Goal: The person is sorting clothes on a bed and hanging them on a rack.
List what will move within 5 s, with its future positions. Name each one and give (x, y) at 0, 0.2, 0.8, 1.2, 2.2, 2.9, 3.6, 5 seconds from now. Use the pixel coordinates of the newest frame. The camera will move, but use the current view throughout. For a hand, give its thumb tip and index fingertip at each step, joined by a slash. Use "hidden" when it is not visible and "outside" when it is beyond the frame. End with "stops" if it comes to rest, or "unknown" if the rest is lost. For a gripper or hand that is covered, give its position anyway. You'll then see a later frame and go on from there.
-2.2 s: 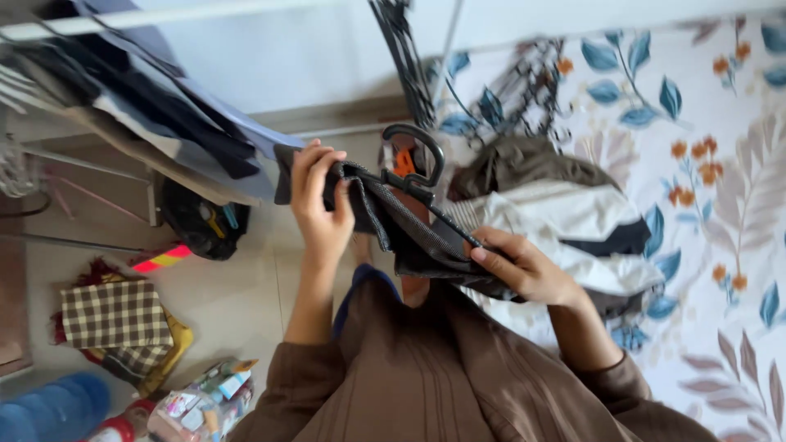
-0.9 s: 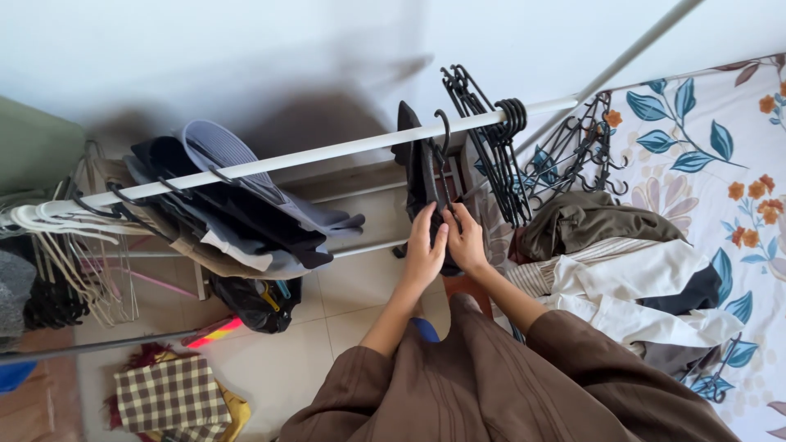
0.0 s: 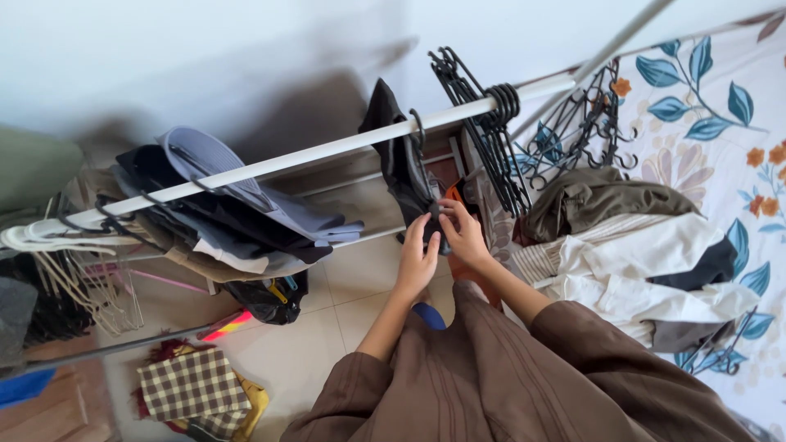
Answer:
dark grey trousers: (403, 166) (399, 169) (379, 198) stops
brown blouse with white sleeves: (682, 313) (682, 313) (682, 313) (682, 313) (682, 313) (682, 313) (711, 362) (690, 356)
left hand: (437, 233)/(428, 214) (430, 241)/(421, 222) (482, 264)/(479, 244) (579, 327)/(583, 309) (704, 382)/(708, 378) (648, 345)/(656, 323) (637, 382)/(625, 382) (663, 349)/(661, 345)
right hand: (442, 215)/(442, 200) (453, 238)/(447, 228) (534, 289)/(526, 283) (608, 361)/(601, 353) (730, 419)/(726, 411) (684, 377)/(680, 372) (695, 358)/(682, 359) (654, 387)/(653, 384)

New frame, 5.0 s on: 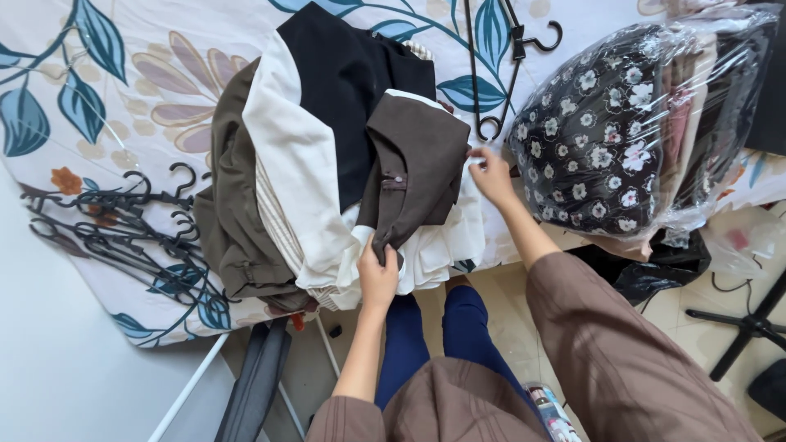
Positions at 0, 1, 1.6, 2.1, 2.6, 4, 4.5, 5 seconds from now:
brown blouse with white sleeves: (411, 172) (411, 189) (398, 240) (382, 276) (361, 263) (365, 270) (350, 316) (362, 289)
black plastic hanger: (501, 49) (492, 106) (439, 293) hidden hidden outside outside (337, 412)
left hand: (388, 244)/(386, 231) (394, 271)/(389, 261) (404, 391)/(407, 377) outside/(408, 434) outside (379, 354)/(370, 342) outside (375, 436)/(374, 413)
right hand: (471, 163)/(470, 152) (474, 194)/(482, 188) (400, 298)/(415, 289) (386, 318)/(388, 307) (353, 424)/(345, 394) outside outside outside/(404, 410)

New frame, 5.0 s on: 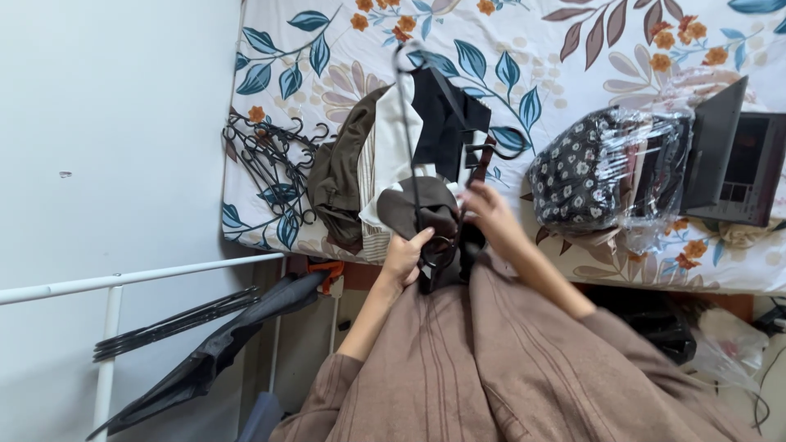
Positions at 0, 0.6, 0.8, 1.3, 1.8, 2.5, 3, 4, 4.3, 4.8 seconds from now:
brown blouse with white sleeves: (420, 219) (410, 209) (410, 206) (415, 189) (436, 181) (419, 228) (390, 213) (389, 208) (367, 188) (373, 174)
black plastic hanger: (440, 147) (523, 168) (481, 200) (459, 200) (465, 179) (457, 183) (424, 161) (406, 159) (361, 135) (375, 144)
left hand: (432, 229)/(434, 217) (385, 182)/(372, 191) (386, 165)/(372, 180) (418, 153)/(396, 171) (457, 187)/(447, 178) (402, 201)/(402, 199) (367, 186)/(367, 181) (338, 185)/(334, 173) (278, 173)/(273, 159) (265, 183)/(269, 171)
right hand: (464, 193)/(464, 187) (541, 160)/(528, 170) (523, 219)/(512, 223) (484, 221)/(483, 224) (486, 197)/(482, 202) (498, 175)/(507, 175) (427, 211)/(424, 189) (450, 172)/(444, 175) (469, 118)/(461, 128) (506, 112)/(484, 113)

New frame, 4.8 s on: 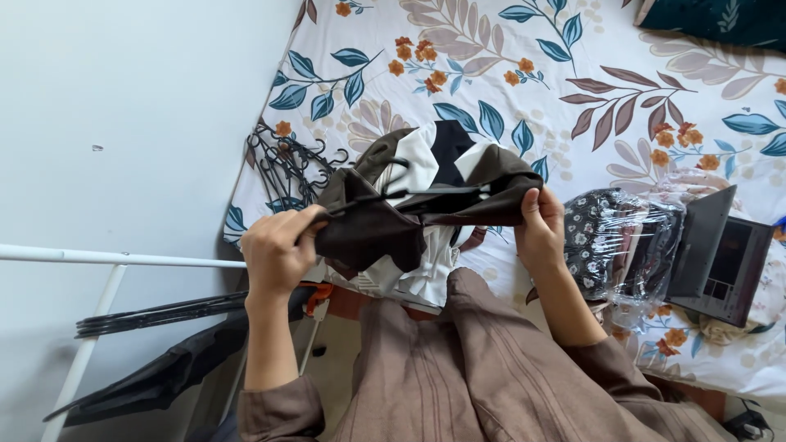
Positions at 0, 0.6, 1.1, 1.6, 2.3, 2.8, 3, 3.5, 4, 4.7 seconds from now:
brown blouse with white sleeves: (411, 227) (427, 214) (433, 210) (449, 232) (450, 212) (448, 208) (451, 220) (446, 218) (448, 223) (448, 214)
black plastic hanger: (411, 199) (415, 180) (433, 195) (454, 196) (447, 166) stops
left hand: (313, 221)/(319, 211) (361, 209)/(362, 200) (376, 211)/(380, 204) (411, 205)/(410, 200) (417, 171)/(414, 163) (454, 229)/(443, 229) (453, 232)/(447, 233) stops
right hand: (536, 190)/(515, 187) (452, 240)/(462, 250) (528, 180)/(524, 154) (531, 214)/(530, 204) (502, 177)/(503, 177) (491, 169)/(495, 160) (457, 198)/(462, 203) (445, 212)/(451, 217) (450, 217)/(455, 216) (457, 204)/(453, 199)

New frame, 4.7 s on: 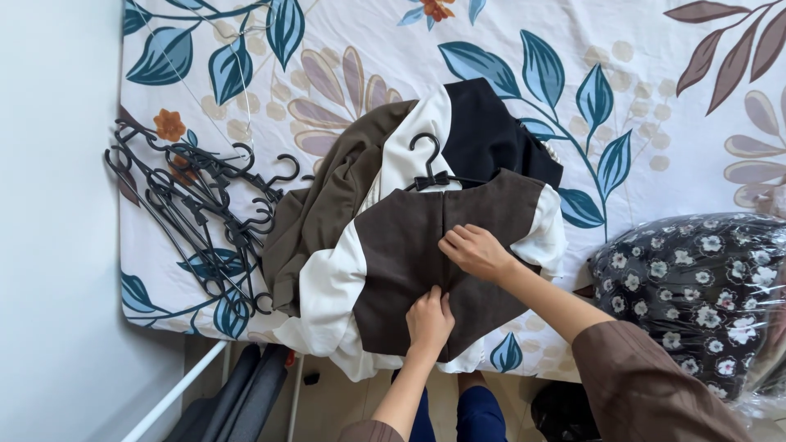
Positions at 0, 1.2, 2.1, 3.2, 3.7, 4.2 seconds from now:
brown blouse with white sleeves: (440, 264) (440, 269) (404, 263) (242, 411) (249, 420) outside
black plastic hanger: (436, 187) (436, 202) outside outside outside outside
left hand: (446, 294)/(441, 299) (383, 229)/(379, 225) outside outside outside outside
right hand: (454, 253)/(448, 245) (505, 197)/(512, 187) (582, 435)/(587, 426) outside outside outside

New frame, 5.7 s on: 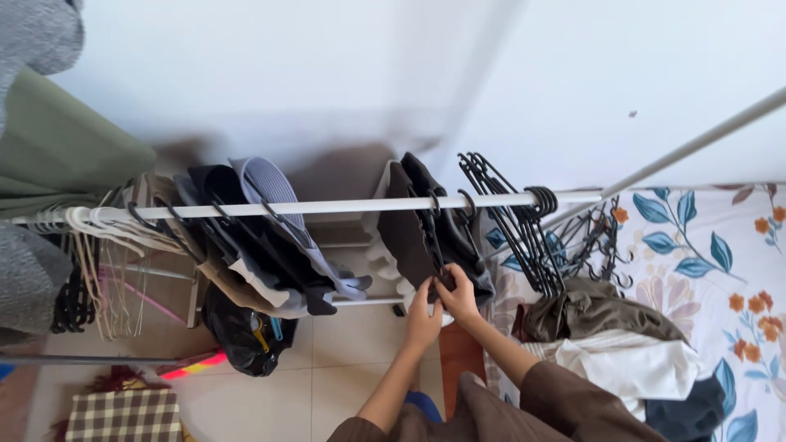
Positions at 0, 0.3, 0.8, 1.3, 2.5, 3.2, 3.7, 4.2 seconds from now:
brown blouse with white sleeves: (405, 239) (409, 239) (367, 239) stops
black plastic hanger: (432, 239) (434, 230) (420, 222) stops
left hand: (439, 298)/(431, 275) (443, 307)/(433, 285) (460, 322)/(458, 304) (552, 386)/(555, 368) (512, 330)/(511, 316) (431, 278)/(427, 267) (438, 277)/(434, 267) (440, 275)/(437, 265)
right hand: (437, 278)/(441, 274) (441, 274)/(450, 260) (483, 320)/(489, 308) (600, 424)/(602, 418) (572, 353)/(572, 348) (492, 275)/(492, 270) (468, 261)/(468, 256) (459, 252)/(458, 247)

